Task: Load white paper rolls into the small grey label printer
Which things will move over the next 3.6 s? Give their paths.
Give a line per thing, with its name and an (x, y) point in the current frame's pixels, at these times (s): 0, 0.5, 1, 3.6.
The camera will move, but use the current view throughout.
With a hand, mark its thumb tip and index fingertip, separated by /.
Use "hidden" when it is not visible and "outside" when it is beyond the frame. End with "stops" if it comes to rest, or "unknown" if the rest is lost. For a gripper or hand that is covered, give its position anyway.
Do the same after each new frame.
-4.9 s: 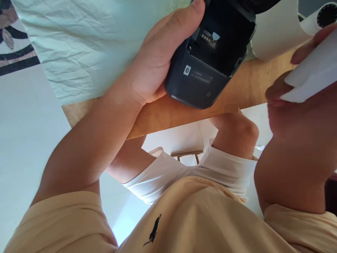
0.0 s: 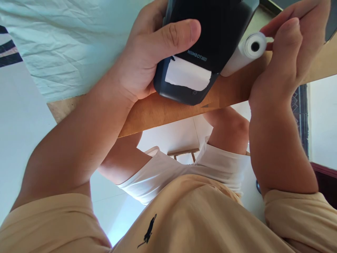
white paper roll: (189, 74) (189, 74) (185, 81) hidden
left hand: (200, 7)/(214, 29) (201, 29)/(213, 42) (207, 33)/(205, 6) unknown
right hand: (298, 24)/(261, 34) (283, 23)/(255, 32) (286, 21)/(255, 33) (289, 21)/(251, 38)

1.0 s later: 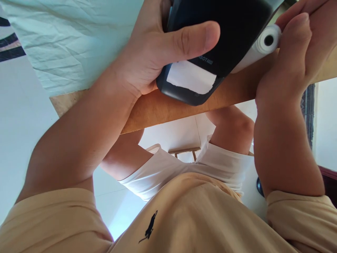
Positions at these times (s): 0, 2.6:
right hand: (306, 11)/(269, 26) (309, 11)/(264, 32)

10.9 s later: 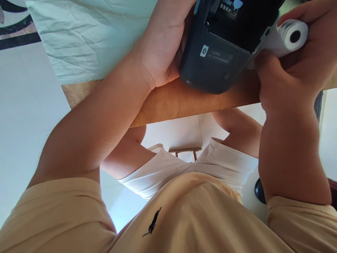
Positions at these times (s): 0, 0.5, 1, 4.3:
small dark grey label printer: (225, 37) (225, 36) (226, 35) (235, 33)
left hand: (161, 21)/(204, 44) outside outside/(217, 17) unknown
right hand: (265, 62)/(265, 26) (270, 66)/(270, 27) (265, 59)/(283, 11) unknown

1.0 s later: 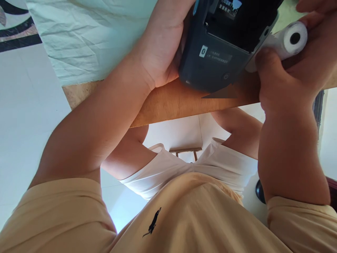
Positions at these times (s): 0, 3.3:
small dark grey label printer: (225, 35) (234, 33)
left hand: outside/(217, 17) (212, 45)/outside

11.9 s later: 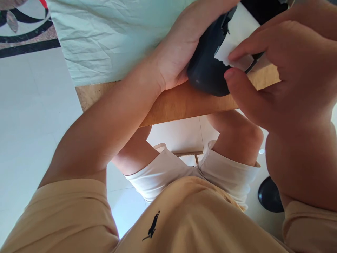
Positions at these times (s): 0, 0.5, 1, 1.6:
small dark grey label printer: (232, 42) (236, 42) (240, 44) (242, 41)
white paper roll: (240, 35) (241, 39) (234, 61) (230, 61)
left hand: outside/(230, 9) (233, 43)/(265, 1) (236, 34)/(248, 17) (251, 21)/(248, 5)

